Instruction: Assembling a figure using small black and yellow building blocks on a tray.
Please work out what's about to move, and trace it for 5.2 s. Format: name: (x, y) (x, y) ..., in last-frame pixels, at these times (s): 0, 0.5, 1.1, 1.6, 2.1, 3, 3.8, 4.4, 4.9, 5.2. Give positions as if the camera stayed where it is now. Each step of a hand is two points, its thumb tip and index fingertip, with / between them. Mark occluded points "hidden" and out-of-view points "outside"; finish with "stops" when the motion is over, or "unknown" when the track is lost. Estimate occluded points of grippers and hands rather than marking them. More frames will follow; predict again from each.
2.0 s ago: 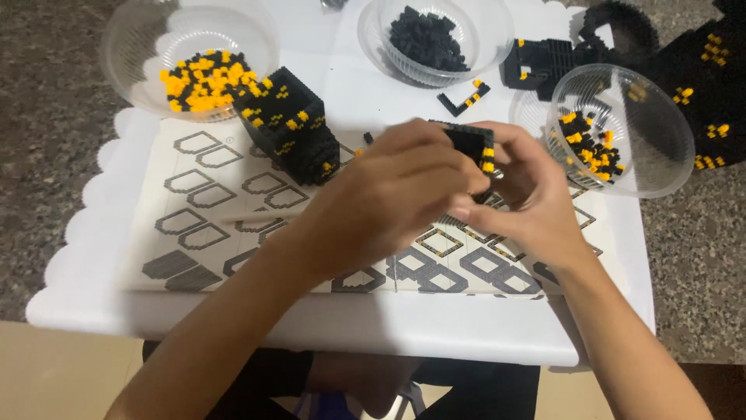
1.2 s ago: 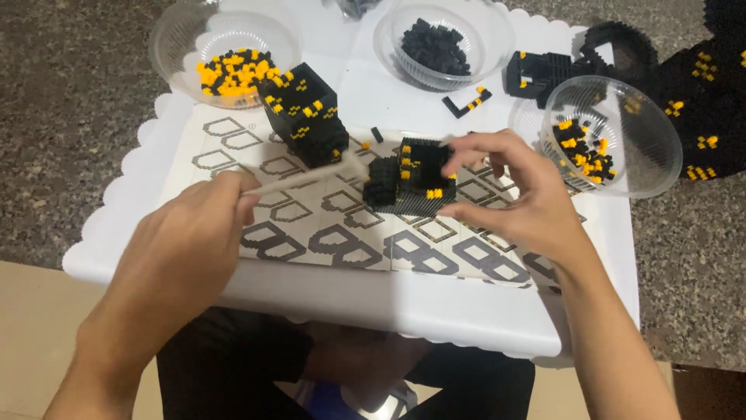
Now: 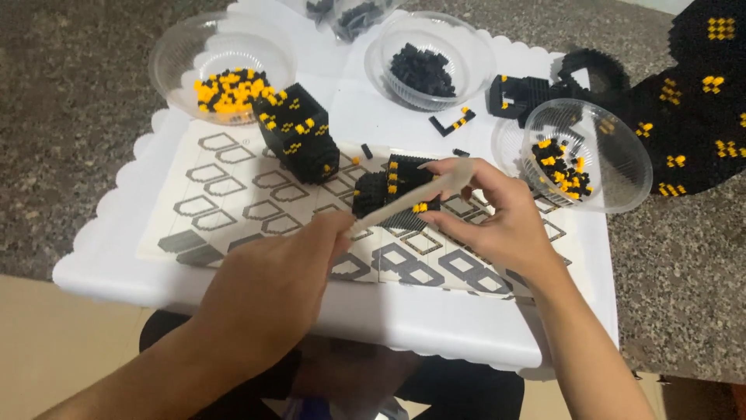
black and yellow block foot assembly: (399, 191) (399, 190) (398, 190) (401, 191) (398, 189) (399, 191) (403, 195) (415, 194) (430, 194) (436, 193)
small white plastic hammer: (408, 201) (406, 205) (411, 197) (416, 199) (415, 200) (402, 199) (415, 204) (425, 206) (361, 189) (291, 208)
left hand: (340, 244)/(342, 232) (336, 252)/(340, 232) (334, 249)/(344, 221) (322, 251)/(342, 216) (334, 255)/(347, 226) (329, 268)/(343, 233) (336, 260)/(345, 236) (341, 265)/(359, 232) (292, 221)/(291, 218) (237, 231)/(246, 209)
right hand: (425, 217)/(436, 180) (422, 215)/(431, 161) (423, 215)/(433, 161) (426, 213)/(441, 185) (419, 227)/(432, 156) (420, 227)/(423, 153) (423, 232)/(425, 159) (436, 229)/(434, 162) (457, 218)/(454, 165) (464, 217)/(462, 171)

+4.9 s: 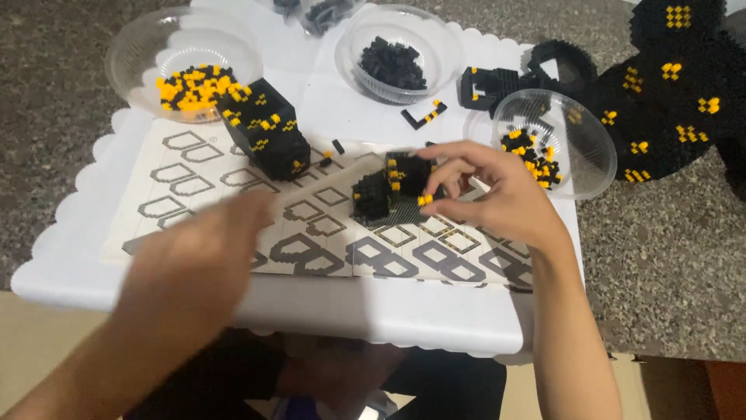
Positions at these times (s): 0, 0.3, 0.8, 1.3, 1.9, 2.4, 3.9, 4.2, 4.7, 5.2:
black and yellow block foot assembly: (397, 188) (404, 187) (404, 186) (401, 184) (391, 185) (391, 186) (405, 169) stops
small white plastic hammer: (324, 184) (257, 207) (247, 199) (234, 190) stops
left hand: (257, 220)/(256, 217) (204, 232)/(212, 209) (298, 167)/(318, 171) (310, 54)/(319, 46) (192, 59)/(210, 47) (214, 82)/(236, 86) (409, 186)/(402, 191) (407, 193)/(396, 193) stops
right hand: (425, 211)/(419, 158) (433, 210)/(428, 163) (436, 222)/(425, 157) (436, 217)/(423, 164) (427, 222)/(415, 170) (427, 219)/(414, 170) (411, 206)/(410, 195) stops

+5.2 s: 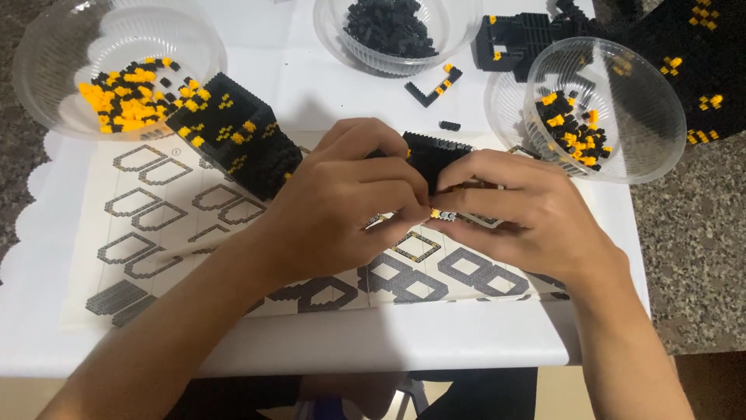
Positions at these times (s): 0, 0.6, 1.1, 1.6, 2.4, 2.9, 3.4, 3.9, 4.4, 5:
black and yellow block foot assembly: (425, 171) (424, 172) (423, 169) (424, 169) (428, 167) (424, 172) (420, 177) (419, 184) (399, 186) (407, 189)
small white plastic hammer: (196, 249) (196, 249) (196, 249) (196, 249) (196, 249) (196, 249) (196, 249) (196, 249) (248, 235) (361, 225)
left hand: (430, 206)/(415, 217) (427, 208)/(417, 212) (428, 207)/(417, 212) (425, 210)/(417, 216) (420, 200)/(419, 206) (421, 214)/(417, 204) (416, 208)/(436, 203) (406, 207)/(436, 204) (253, 249)/(248, 215) (354, 228)/(367, 195)
right hand: (437, 221)/(438, 208) (436, 224)/(433, 208) (435, 220)/(430, 206) (430, 222)/(428, 208) (428, 221)/(427, 205) (426, 226)/(426, 204) (432, 226)/(451, 172) (428, 226)/(439, 170) (435, 220)/(428, 170) (429, 220)/(427, 166)

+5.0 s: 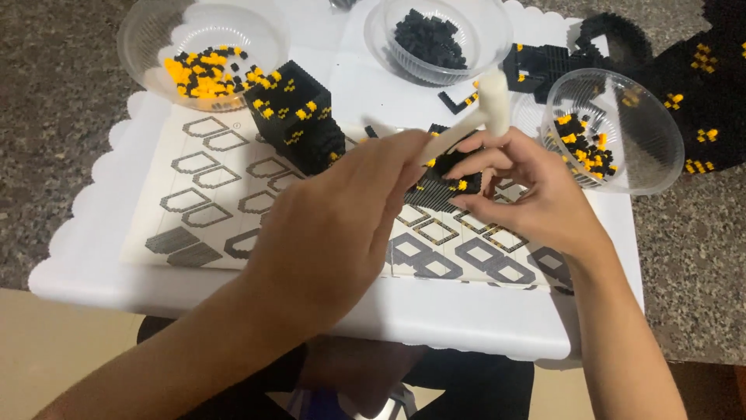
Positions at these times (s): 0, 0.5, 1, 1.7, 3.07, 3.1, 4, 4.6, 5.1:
black and yellow block foot assembly: (441, 173) (432, 167) (435, 173) (436, 168) (440, 184) (442, 185) (452, 166) (459, 145) (455, 153)
small white plastic hammer: (449, 136) (428, 190) (430, 161) (441, 182) (437, 184) (438, 172) (298, 210) (312, 207) (322, 204)
left hand: (413, 175)/(425, 152) (361, 230)/(411, 176) (369, 203)/(417, 144) (388, 216)/(430, 170) (385, 196)/(434, 153) (385, 200)/(434, 153) (263, 230)/(312, 187) (368, 157)/(373, 159) (399, 104)/(403, 100)
right hand: (456, 201)/(460, 153) (455, 202)/(456, 153) (457, 202)/(466, 161) (455, 204)/(456, 153) (449, 215)/(455, 130) (446, 216)/(453, 130) (463, 205)/(477, 130) (462, 190)/(489, 103) (462, 193)/(480, 113)

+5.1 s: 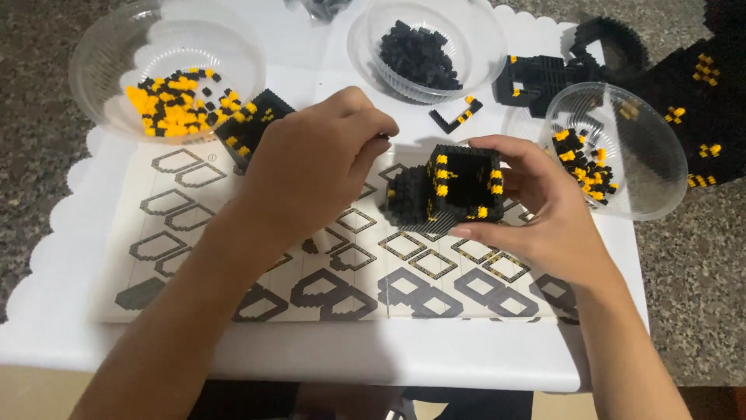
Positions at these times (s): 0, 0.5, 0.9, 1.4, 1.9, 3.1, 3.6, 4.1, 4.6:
black and yellow block foot assembly: (446, 190) (446, 212) (455, 228) (440, 212) (440, 210) (448, 199) (447, 205) (435, 207) (491, 210)
left hand: (383, 140)/(388, 135) (334, 167)/(373, 168) (333, 175)/(360, 174) (321, 179)/(365, 167) (349, 161)/(380, 163) (444, 237)/(457, 230) (454, 234)/(445, 236) (448, 183)/(448, 179) (440, 157)/(490, 187)
right hand: (456, 234)/(473, 147) (464, 262)/(465, 175) (482, 284)/(466, 190) (464, 267)/(454, 174) (463, 261)/(452, 172) (443, 258)/(448, 167) (439, 255)/(447, 168) (443, 259)/(451, 164) (444, 248)/(527, 187)

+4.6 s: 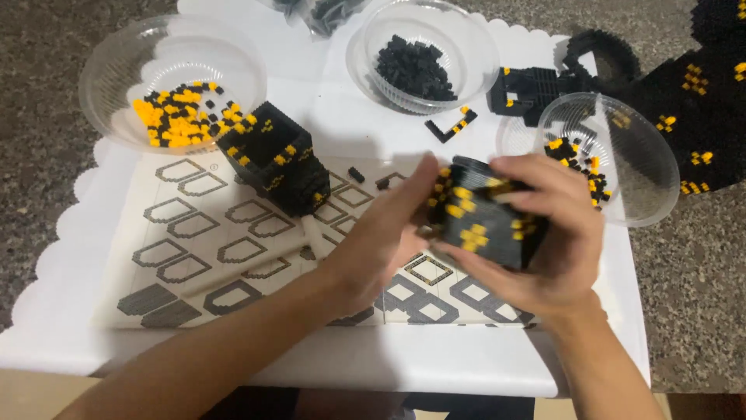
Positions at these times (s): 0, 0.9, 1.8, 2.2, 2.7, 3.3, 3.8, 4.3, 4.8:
black and yellow block foot assembly: (484, 216) (452, 177) (447, 198) (445, 208) (426, 210) (431, 213) (416, 207) (432, 219) (439, 219)
tiny yellow brick: hidden hidden hidden hidden hidden hidden (384, 110) (446, 195) (451, 229)
left hand: (433, 165)/(484, 194) (357, 127)/(417, 128) (429, 172)/(427, 164) (442, 181)/(436, 180) (426, 165)/(436, 153) (425, 165)/(448, 132) (393, 117)/(402, 106) (442, 195)/(466, 182) (447, 232)/(453, 231)
right hand: (439, 254)/(517, 193) (444, 216)/(522, 128) (468, 184)/(424, 177) (481, 174)/(464, 194) (448, 241)/(452, 159) (452, 237)/(473, 179) (472, 213)/(489, 160) (458, 228)/(469, 174) (455, 245)/(476, 190)

